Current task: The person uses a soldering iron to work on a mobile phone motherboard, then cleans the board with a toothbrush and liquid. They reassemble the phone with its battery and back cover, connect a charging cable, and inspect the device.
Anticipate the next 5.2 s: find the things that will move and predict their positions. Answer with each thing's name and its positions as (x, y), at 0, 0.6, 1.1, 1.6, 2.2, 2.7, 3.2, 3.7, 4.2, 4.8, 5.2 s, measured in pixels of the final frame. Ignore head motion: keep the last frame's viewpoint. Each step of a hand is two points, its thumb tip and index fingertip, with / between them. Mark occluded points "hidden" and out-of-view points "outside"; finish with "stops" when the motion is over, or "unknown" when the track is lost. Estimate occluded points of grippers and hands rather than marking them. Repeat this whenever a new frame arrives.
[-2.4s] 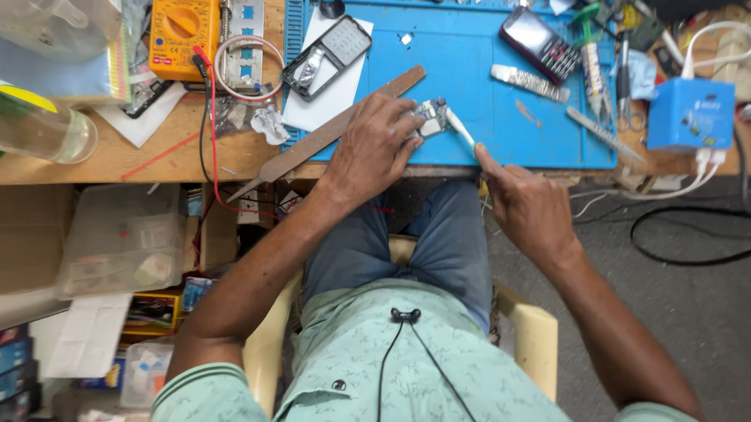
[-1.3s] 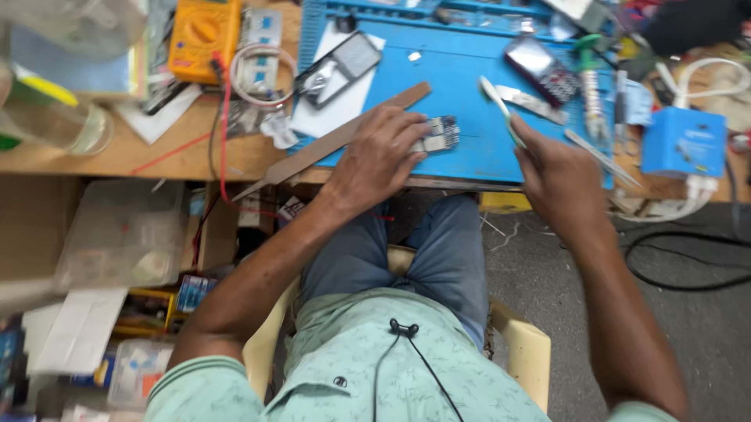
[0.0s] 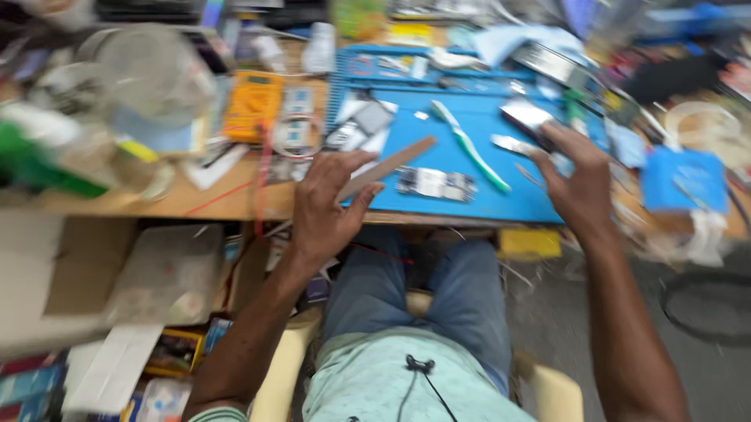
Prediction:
phone motherboard with screen: (435, 184) (435, 184) (435, 184) (435, 184) (435, 184) (435, 184) (435, 184) (436, 173) (430, 157) (453, 145) (442, 127)
black phone inner frame: hidden hidden hidden hidden hidden (602, 84) (621, 38) (427, 201) (393, 191) (401, 159) (408, 169)
left hand: (380, 187)/(371, 153) (18, 288)/outside outside outside (383, 266)/(368, 187) (431, 246)/(428, 193) (457, 210)/(454, 160) (378, 182)/(382, 154) (343, 157)/(384, 138) (367, 166)/(362, 139) (376, 157)/(406, 141)
right hand: (533, 154)/(543, 127) (577, 228)/(594, 204) (620, 165)/(635, 133) outside (599, 108)/(613, 64) (613, 94)/(612, 74) (628, 44)/(637, 29) (441, 165)/(435, 146) (453, 166)/(447, 148) (468, 150)/(468, 135) (463, 129)/(461, 113)

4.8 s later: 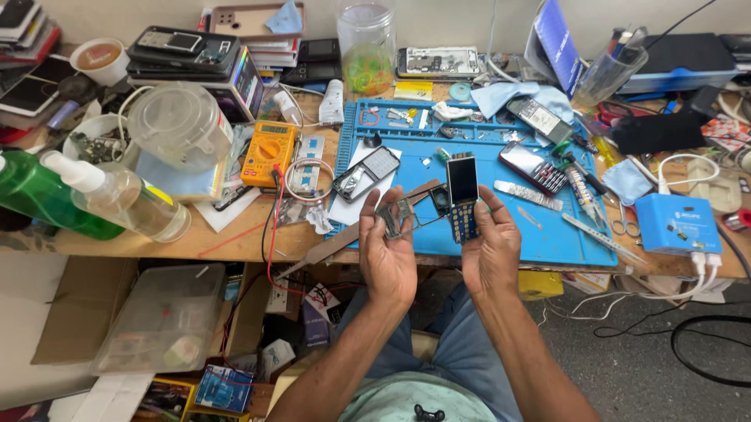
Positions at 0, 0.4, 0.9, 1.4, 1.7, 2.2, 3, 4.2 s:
phone motherboard with screen: (464, 197) (454, 180) (434, 211) (434, 216) (438, 216) (415, 220) (420, 198) (423, 194)
black phone inner frame: (414, 211) (423, 222) (432, 215) (433, 220) (438, 219) (419, 223) (424, 197) (423, 192)
white phone battery: (541, 118) (541, 118) (541, 118) (541, 118) (541, 118) (541, 118) hidden (524, 167)
left hand: (382, 219)/(376, 191) (391, 210)/(420, 194) (410, 209)/(415, 182) (416, 211)/(425, 186) (433, 213)/(432, 187) (435, 218)/(431, 186) (408, 179)/(436, 173) (405, 175)/(436, 173)
right hand: (480, 203)/(479, 189) (476, 184)/(472, 169) (447, 222)/(452, 198) (448, 225)/(460, 201) (449, 243)/(447, 227) (568, 129)/(571, 117) (553, 117)/(516, 94) (528, 177)/(530, 160)

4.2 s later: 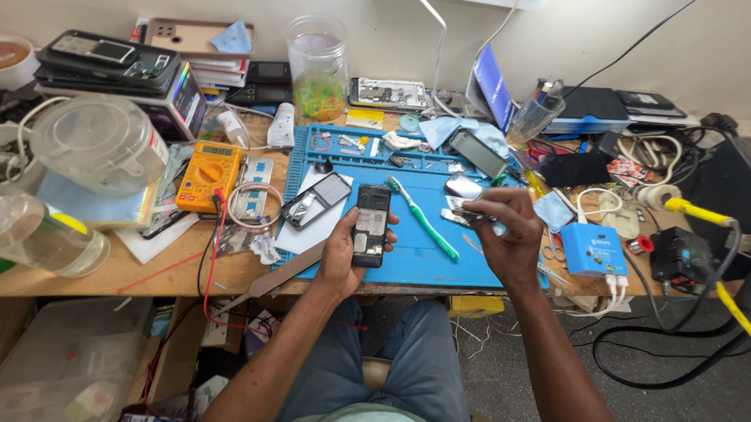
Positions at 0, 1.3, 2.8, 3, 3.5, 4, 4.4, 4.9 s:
phone motherboard with screen: (371, 226) (368, 226) (379, 227) (379, 229) (382, 230) stops
white phone battery: (465, 207) (411, 243) stops
perforated metal tweezers: (554, 277) (554, 277) (530, 244) (482, 254) (422, 250) stops
left hand: (353, 209)/(383, 208) (353, 225)/(370, 189) (359, 221)/(384, 203) (360, 222)/(385, 205) (364, 224)/(388, 207) stops
right hand: (469, 215)/(470, 200) (433, 236)/(433, 222) (515, 248)/(518, 242) (459, 257)/(476, 248) (409, 255)/(417, 244) stops

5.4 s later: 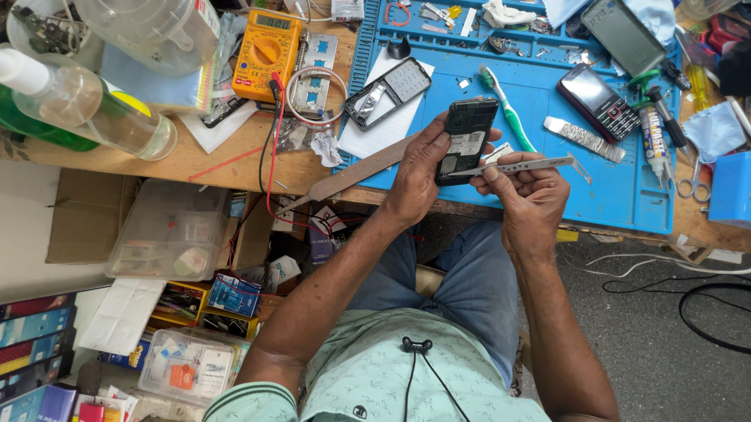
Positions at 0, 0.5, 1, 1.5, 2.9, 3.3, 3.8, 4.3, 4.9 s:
phone motherboard with screen: (466, 143) (465, 142) (465, 143) (446, 121) (444, 126) (435, 153) (454, 203) (444, 198) (445, 199)
black phone inner frame: (466, 143) (465, 142) (465, 143) (446, 121) (488, 108) (508, 104) stops
perforated metal tweezers: (512, 168) (512, 169) (511, 166) (586, 153) hidden (583, 148) stops
long metal tweezers: hidden hidden hidden hidden hidden hidden (684, 172) (633, 213) (533, 226)
left hand: (445, 134)/(477, 112) (444, 134)/(475, 112) (444, 135)/(474, 110) (447, 138)/(444, 88) (449, 142)/(440, 103) (454, 163)/(451, 149) (429, 203)/(450, 199) (420, 199)/(443, 196) (434, 201)/(446, 196)
right hand: (491, 168)/(499, 159) (490, 171)/(500, 161) (498, 166)/(506, 154) (578, 152)/(618, 114) (506, 158)/(511, 118) (597, 140)/(610, 119) (693, 205)/(703, 183) (592, 218)/(605, 211) (488, 206)/(497, 192)

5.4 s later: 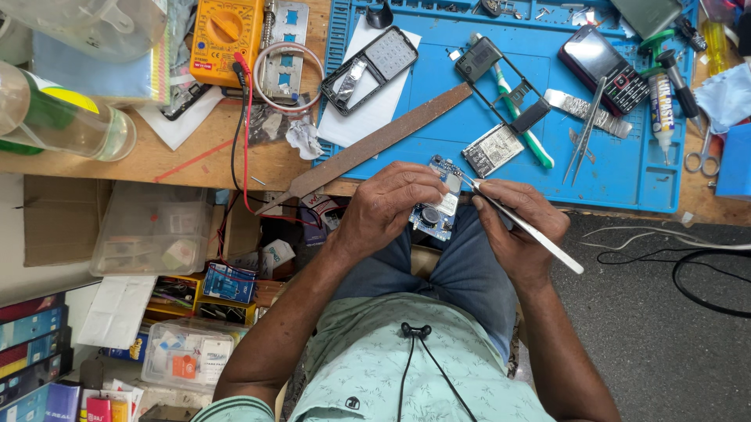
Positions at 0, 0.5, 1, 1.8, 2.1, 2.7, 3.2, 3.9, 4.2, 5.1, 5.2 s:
phone motherboard with screen: (437, 198) (438, 200) (438, 198) (440, 199) (440, 199) (440, 198) (440, 199) (440, 200) (438, 200) (383, 173) (383, 171)
long metal tweezers: (522, 223) (521, 224) (528, 222) (527, 222) (526, 223) (530, 222) (528, 223) (535, 227) (586, 217) (666, 203) (666, 203)
left hand: (426, 199)/(440, 197) (428, 200)/(440, 198) (427, 199)/(441, 196) (428, 200)/(442, 197) (429, 200)/(443, 196) (427, 199)/(443, 195) (426, 199)/(442, 197) (427, 199)/(444, 197) (417, 201)/(435, 195) (332, 150)/(385, 108) (328, 149)/(382, 104)
right hand: (476, 200)/(483, 188) (476, 198)/(484, 185) (480, 196)/(488, 185) (479, 196)/(487, 185) (478, 197)/(487, 186) (480, 195)/(489, 184) (480, 196)/(489, 185) (487, 200)/(495, 190) (542, 188)/(536, 186) (512, 135)/(534, 93) (507, 145)/(534, 96)

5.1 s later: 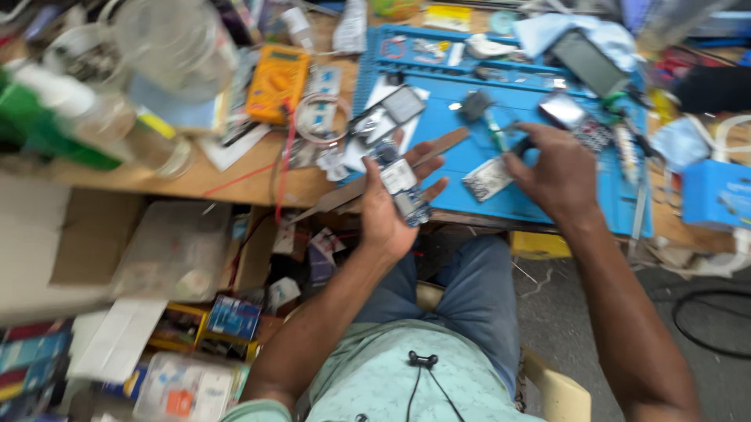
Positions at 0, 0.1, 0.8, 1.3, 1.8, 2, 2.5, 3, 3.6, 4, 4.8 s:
phone motherboard with screen: (400, 182) (400, 180) (411, 188) (404, 182) (409, 168) (411, 168) (422, 170) (425, 174) (425, 173) (425, 175) (476, 173)
black phone inner frame: (498, 122) (503, 118) (411, 188) (405, 185) (408, 169) (411, 169) (421, 170) (424, 174) (424, 173) (424, 175) (479, 173)
white phone battery: (488, 178) (488, 178) (488, 178) (487, 178) (496, 174) (500, 174) (483, 178) (438, 181) (432, 186) (430, 188) hidden
left hand: (360, 160)/(402, 132) (357, 159)/(401, 128) (372, 161)/(420, 126) (366, 154)/(415, 123) (371, 136)/(423, 111) (374, 135)/(427, 113) (386, 135)/(444, 115) (392, 137)/(448, 125) (393, 135)/(448, 123) (396, 136)/(449, 128) (477, 200)/(480, 181)
right hand: (505, 157)/(521, 124) (502, 161)/(521, 123) (422, 238)/(443, 196) (480, 199)/(507, 166) (507, 167)/(504, 154) (514, 165)/(511, 151) (492, 184)/(493, 159) (446, 177)/(435, 155) (436, 181)/(429, 160) (430, 183)/(420, 166) (483, 207)/(492, 182)

